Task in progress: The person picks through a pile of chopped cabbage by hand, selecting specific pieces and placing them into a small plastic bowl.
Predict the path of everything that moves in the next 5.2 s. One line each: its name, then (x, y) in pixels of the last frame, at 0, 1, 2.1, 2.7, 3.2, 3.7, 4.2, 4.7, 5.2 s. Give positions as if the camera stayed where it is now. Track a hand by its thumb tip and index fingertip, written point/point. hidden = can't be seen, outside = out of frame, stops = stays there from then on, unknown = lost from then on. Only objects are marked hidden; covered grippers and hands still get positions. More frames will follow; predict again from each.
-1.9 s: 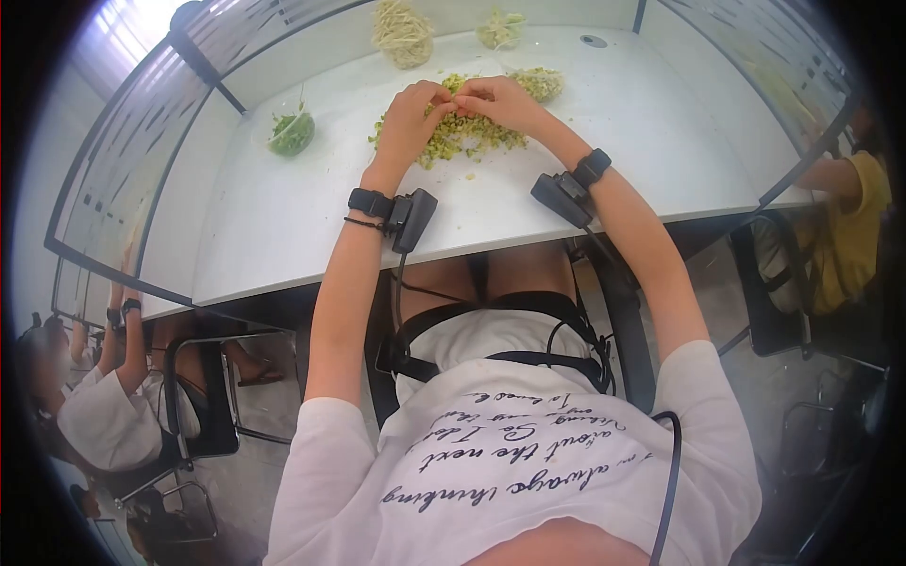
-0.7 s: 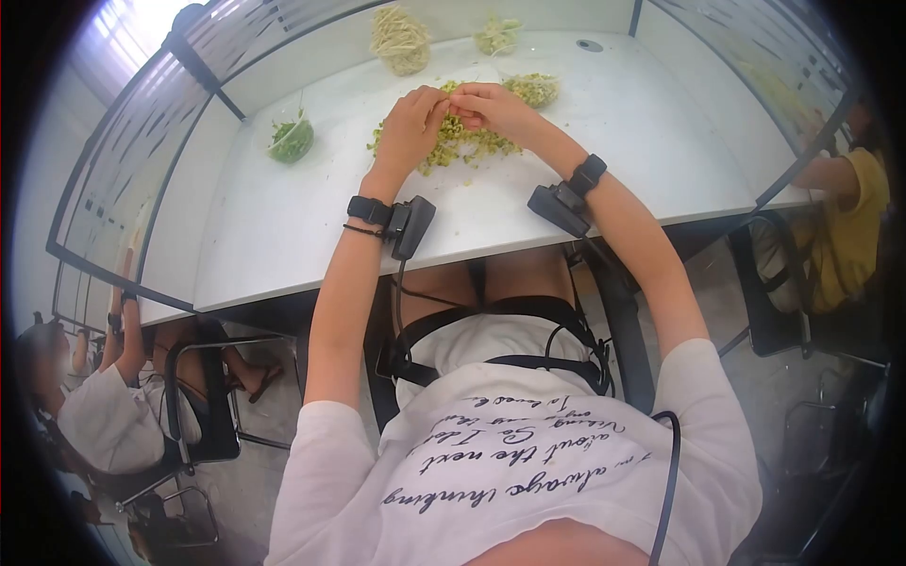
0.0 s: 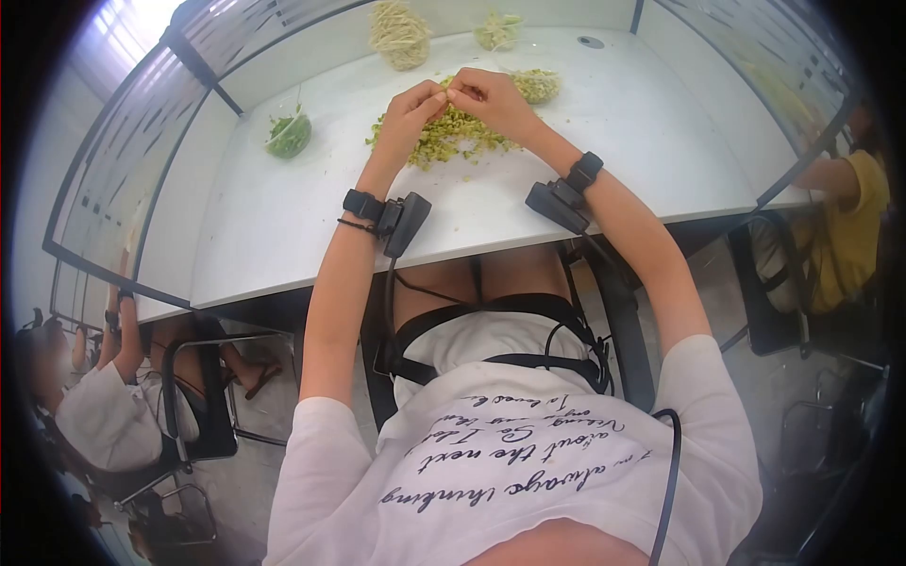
left hand: (442, 96)/(447, 108) (440, 103)/(446, 95) (438, 87)/(442, 83) (430, 97)/(433, 93) (453, 135)/(452, 127) (445, 111)/(442, 102) (446, 113)/(442, 104) (440, 113)/(431, 104) (440, 111)/(431, 105)
right hand: (449, 96)/(453, 98) (457, 106)/(445, 109) (460, 84)/(448, 88) (534, 51)/(531, 45) (527, 49)/(520, 43) (458, 102)/(454, 98) (452, 109)/(450, 112) (460, 113)/(457, 109) (476, 72)/(473, 69)

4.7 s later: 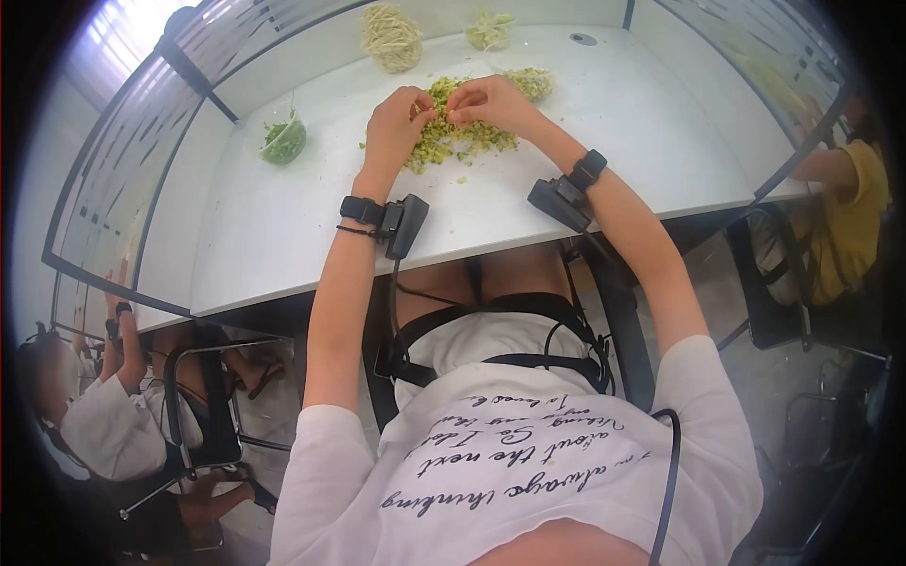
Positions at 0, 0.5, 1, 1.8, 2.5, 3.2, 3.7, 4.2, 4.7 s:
left hand: (433, 114)/(425, 106) (434, 112)/(425, 107) (430, 106)/(423, 107) (424, 109)/(420, 97) (440, 125)/(439, 110) (436, 108)/(432, 98) (432, 104)/(430, 97) (426, 97)/(422, 96) (422, 107)/(418, 101)
right hand: (454, 114)/(451, 110) (468, 72)/(466, 70) (527, 43)/(531, 46) (487, 56)/(491, 55) (454, 114)/(454, 109) (442, 98)/(441, 104) (443, 103)/(440, 106) (458, 78)/(465, 77) (506, 47)/(513, 45)

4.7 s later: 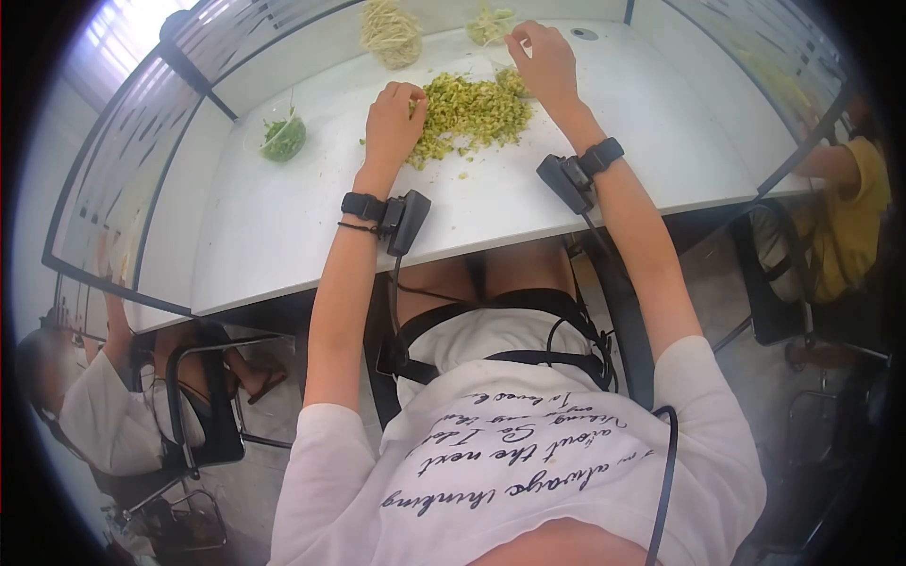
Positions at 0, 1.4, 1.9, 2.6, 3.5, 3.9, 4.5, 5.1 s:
left hand: (422, 102)/(418, 97) (428, 108)/(428, 96) (444, 113)/(442, 95) (445, 110)/(445, 102) (439, 110)/(435, 99) (453, 114)/(461, 101) (452, 107)/(451, 97) (449, 100)/(436, 91)
right hand: (507, 41)/(513, 39) (472, 101)/(470, 96) (451, 110)/(451, 104) (485, 67)/(477, 59) (476, 102)/(477, 97) (474, 98)/(473, 94) (459, 93)/(452, 85) (457, 82)/(458, 75)

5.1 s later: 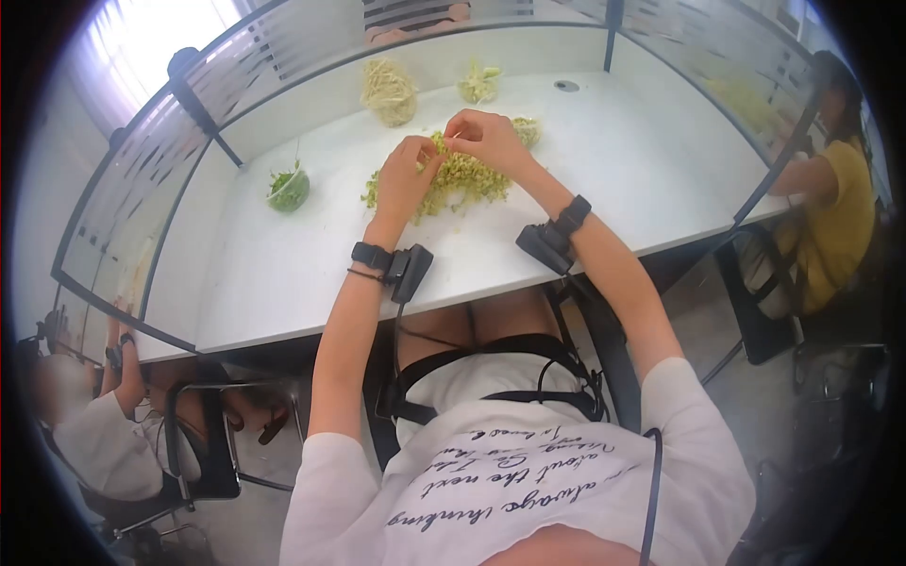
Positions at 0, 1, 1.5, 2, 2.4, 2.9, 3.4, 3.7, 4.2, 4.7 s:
small clear plastic bowl of chopped cabbage: (524, 133) (524, 133) (524, 133) (524, 133) (524, 133) (524, 133) (524, 133) (511, 136) (509, 138) (491, 150)
left hand: (443, 160)/(431, 151) (435, 164)/(437, 157) (447, 182)/(448, 167) (431, 163)/(431, 157) (431, 164)/(430, 152) (429, 158)/(432, 153) (420, 157)/(432, 152) (419, 156)/(429, 153) (419, 158)/(428, 153) (423, 149)/(426, 143)
right hand: (450, 143)/(450, 136) (494, 62)/(488, 56) (457, 166)/(452, 158) (462, 155)/(459, 149) (464, 158)/(456, 149) (463, 151)/(460, 146) (495, 106)/(504, 104) (488, 128)/(507, 127) (500, 133)/(508, 132) (478, 153)/(483, 155)

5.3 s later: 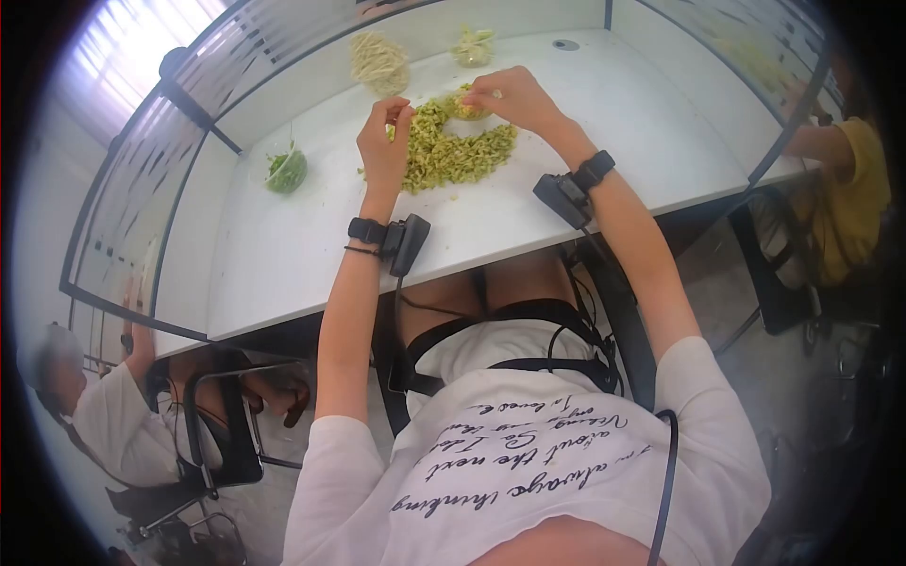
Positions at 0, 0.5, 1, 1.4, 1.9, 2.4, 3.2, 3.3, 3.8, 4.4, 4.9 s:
small clear plastic bowl of chopped cabbage: (469, 110) (498, 97) (478, 112) (455, 117) stops
left hand: (408, 109)/(404, 104) (410, 110)/(406, 105) (413, 111)/(409, 108) (423, 110)/(428, 100) (449, 145)/(448, 128) (442, 140)/(444, 130) (430, 126)/(432, 116) (422, 119)/(422, 108) (447, 136)/(443, 124) (447, 142)/(449, 128) (442, 143)/(446, 128)
right hand: (465, 101)/(474, 100) (488, 92)/(498, 90) (473, 110)/(482, 115) (453, 129)/(453, 115) (461, 145)/(476, 137) (462, 145)/(460, 141) (462, 136)/(456, 133) (458, 123)/(455, 120) (467, 115)/(457, 114) (468, 159)/(465, 146) (458, 150)/(460, 138)

